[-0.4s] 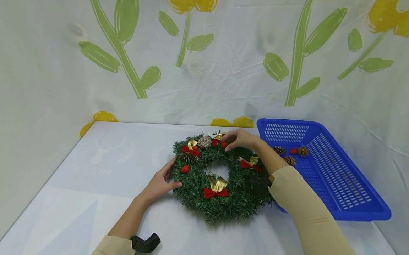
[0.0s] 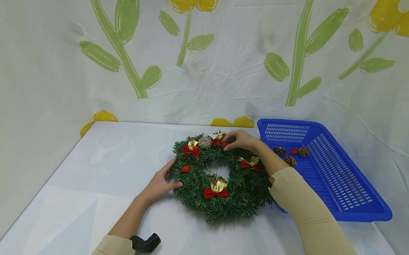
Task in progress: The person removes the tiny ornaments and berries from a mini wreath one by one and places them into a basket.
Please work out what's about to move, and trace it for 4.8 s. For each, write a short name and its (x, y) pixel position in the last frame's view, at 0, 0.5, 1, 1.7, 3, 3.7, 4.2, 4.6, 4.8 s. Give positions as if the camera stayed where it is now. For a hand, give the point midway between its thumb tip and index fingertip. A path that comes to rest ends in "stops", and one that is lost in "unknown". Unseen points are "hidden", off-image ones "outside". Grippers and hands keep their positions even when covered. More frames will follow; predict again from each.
small red berry: (224, 145) (224, 144) (224, 143) (233, 138) (266, 132) (288, 139) (300, 147) (304, 154) (304, 157)
right hand: (222, 147) (222, 146) (221, 144) (232, 138) (263, 132) (287, 140) (299, 149) (303, 155) (303, 159)

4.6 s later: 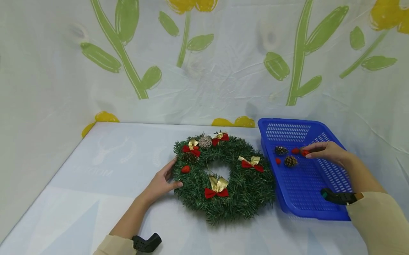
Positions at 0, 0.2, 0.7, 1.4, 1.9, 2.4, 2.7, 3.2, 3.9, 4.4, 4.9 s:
small red berry: (305, 153) (305, 156) (302, 161) stops
right hand: (304, 154) (304, 158) (301, 163) (303, 160) (301, 151) (296, 140) (291, 135) (278, 129) (258, 123) (240, 119) (224, 121)

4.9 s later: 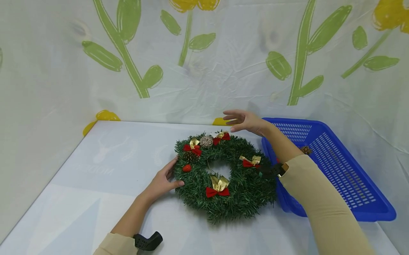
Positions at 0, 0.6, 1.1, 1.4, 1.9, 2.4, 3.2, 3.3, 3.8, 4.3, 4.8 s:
white-tipped pine cone: (206, 142) (206, 142) (206, 142) (207, 140) (209, 140) (210, 140) (215, 135) (216, 134) (224, 130) (236, 129) (257, 128)
right hand: (226, 121) (211, 127) (204, 135) (202, 138) (202, 141) (202, 142) (208, 138) (209, 137) (217, 133) (227, 133) (249, 131)

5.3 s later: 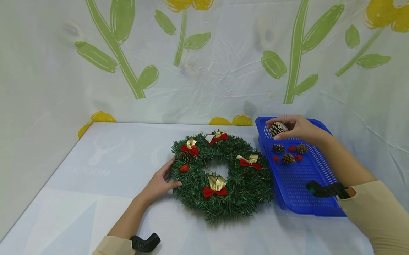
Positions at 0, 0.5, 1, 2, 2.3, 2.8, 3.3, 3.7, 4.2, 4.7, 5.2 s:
white-tipped pine cone: (278, 130) (289, 140) (286, 153) (281, 169) stops
right hand: (270, 131) (283, 140) (283, 153) (280, 170) (279, 171) (279, 161) (280, 149) (280, 141) (268, 138) (244, 137) (225, 130)

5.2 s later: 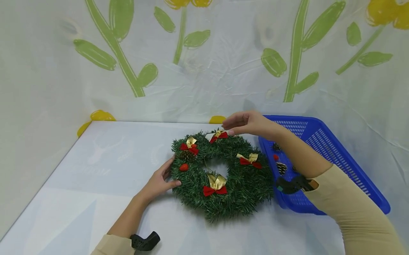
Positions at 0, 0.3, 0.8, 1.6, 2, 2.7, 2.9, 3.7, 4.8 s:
small red berry: hidden hidden hidden (193, 147) (193, 147) (194, 148) (194, 148) (195, 144) (204, 137)
right hand: (225, 129) (216, 122) (205, 119) (195, 133) (192, 142) (191, 149) (191, 149) (192, 144) (203, 136)

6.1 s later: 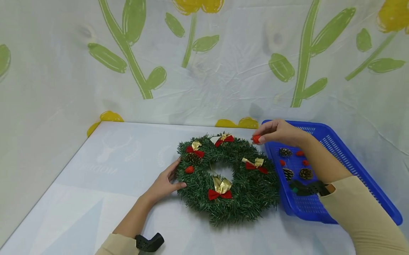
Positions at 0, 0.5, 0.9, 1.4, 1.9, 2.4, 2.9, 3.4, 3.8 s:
small red berry: (256, 139) (276, 142) (291, 145) (301, 152) (294, 161) stops
right hand: (257, 139) (278, 143) (291, 146) (299, 153) (294, 162) (292, 165) (292, 159) (292, 153) (288, 142)

